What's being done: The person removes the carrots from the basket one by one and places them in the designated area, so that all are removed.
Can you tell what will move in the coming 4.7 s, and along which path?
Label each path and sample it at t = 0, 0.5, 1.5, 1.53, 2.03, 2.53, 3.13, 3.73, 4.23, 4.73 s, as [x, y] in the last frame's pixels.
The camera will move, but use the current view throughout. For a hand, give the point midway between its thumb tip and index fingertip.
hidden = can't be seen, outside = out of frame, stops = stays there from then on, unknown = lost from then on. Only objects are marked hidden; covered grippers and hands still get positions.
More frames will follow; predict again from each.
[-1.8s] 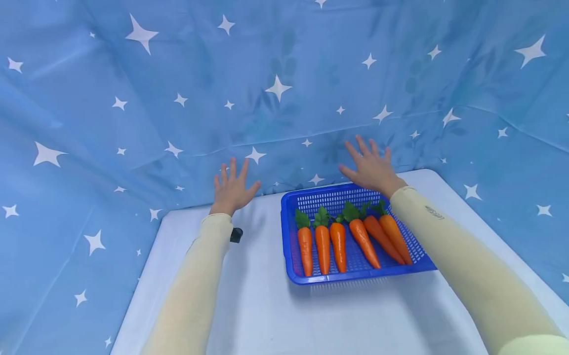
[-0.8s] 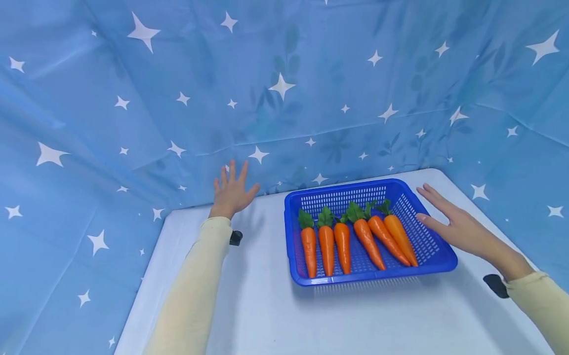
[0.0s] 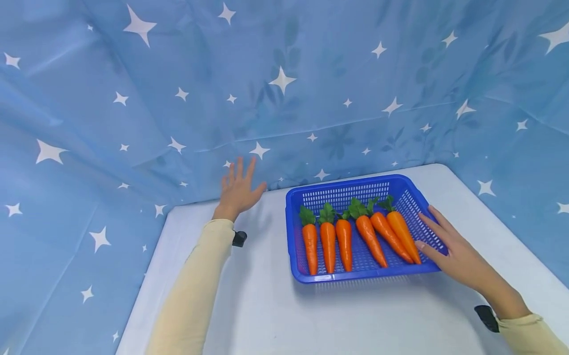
orange carrot with green leaves: [310, 244] [310, 244] [310, 244] [310, 244] [310, 244] [315, 243] [321, 243] [320, 240] [321, 230] [310, 215]
left hand: [264, 170] [279, 160] [312, 180] [312, 181] [320, 198] unknown

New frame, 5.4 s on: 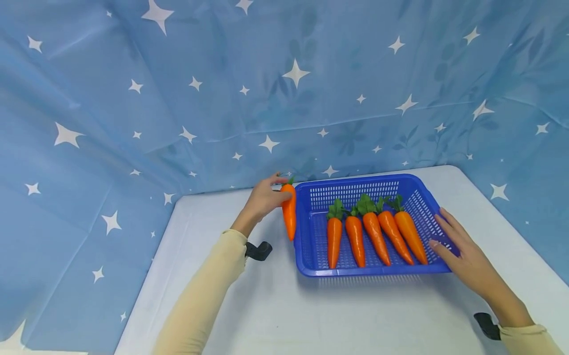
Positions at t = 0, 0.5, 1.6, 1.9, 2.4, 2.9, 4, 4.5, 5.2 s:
orange carrot with green leaves: [289, 206] [278, 214] [280, 233] [281, 233] [282, 226] stops
left hand: [294, 188] [282, 198] [286, 218] [287, 216] [284, 196] [287, 170] [337, 169] [348, 185] [357, 206]

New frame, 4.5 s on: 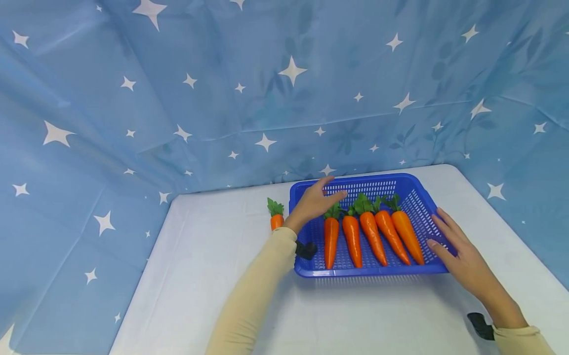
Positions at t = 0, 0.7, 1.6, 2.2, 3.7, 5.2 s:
orange carrot with green leaves: [331, 238] [331, 238] [333, 239] [331, 237] [309, 208] [263, 227]
left hand: [345, 184] [354, 205] [347, 221] [344, 221] [319, 188] [270, 210]

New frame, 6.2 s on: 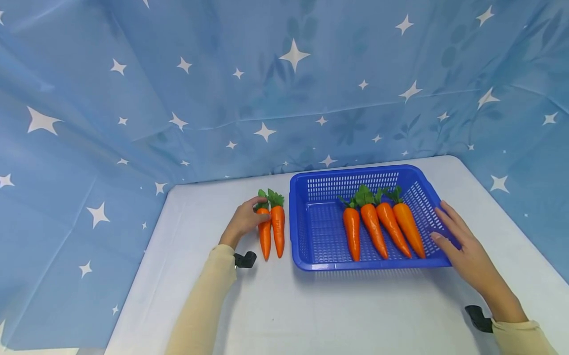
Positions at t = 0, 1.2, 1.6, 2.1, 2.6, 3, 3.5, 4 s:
left hand: [273, 209] [298, 158] [316, 154] [339, 161] [358, 173] [366, 188] [372, 210] [366, 218]

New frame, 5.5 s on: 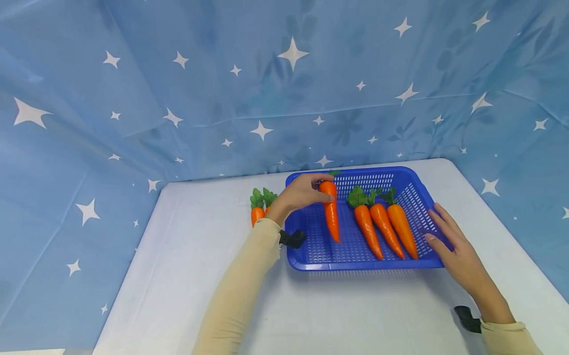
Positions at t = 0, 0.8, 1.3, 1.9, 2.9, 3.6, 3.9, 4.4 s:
orange carrot with green leaves: [331, 206] [297, 199] [271, 201] [244, 217] [245, 230] stops
left hand: [340, 190] [304, 182] [277, 186] [251, 203] [255, 210] [268, 161] [287, 150] [310, 148]

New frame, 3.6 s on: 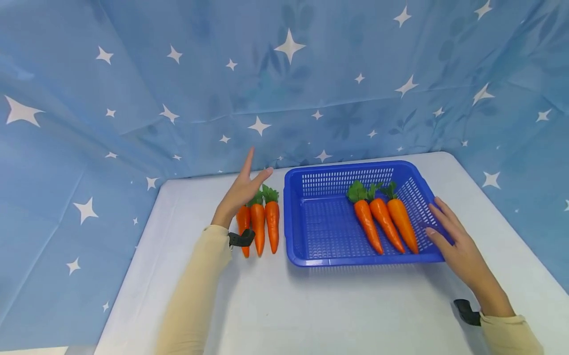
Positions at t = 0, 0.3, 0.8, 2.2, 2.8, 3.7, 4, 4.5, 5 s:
left hand: [266, 158] [285, 146] [309, 144] [360, 166] [377, 193] [378, 213] [376, 214] [374, 210] [370, 200]

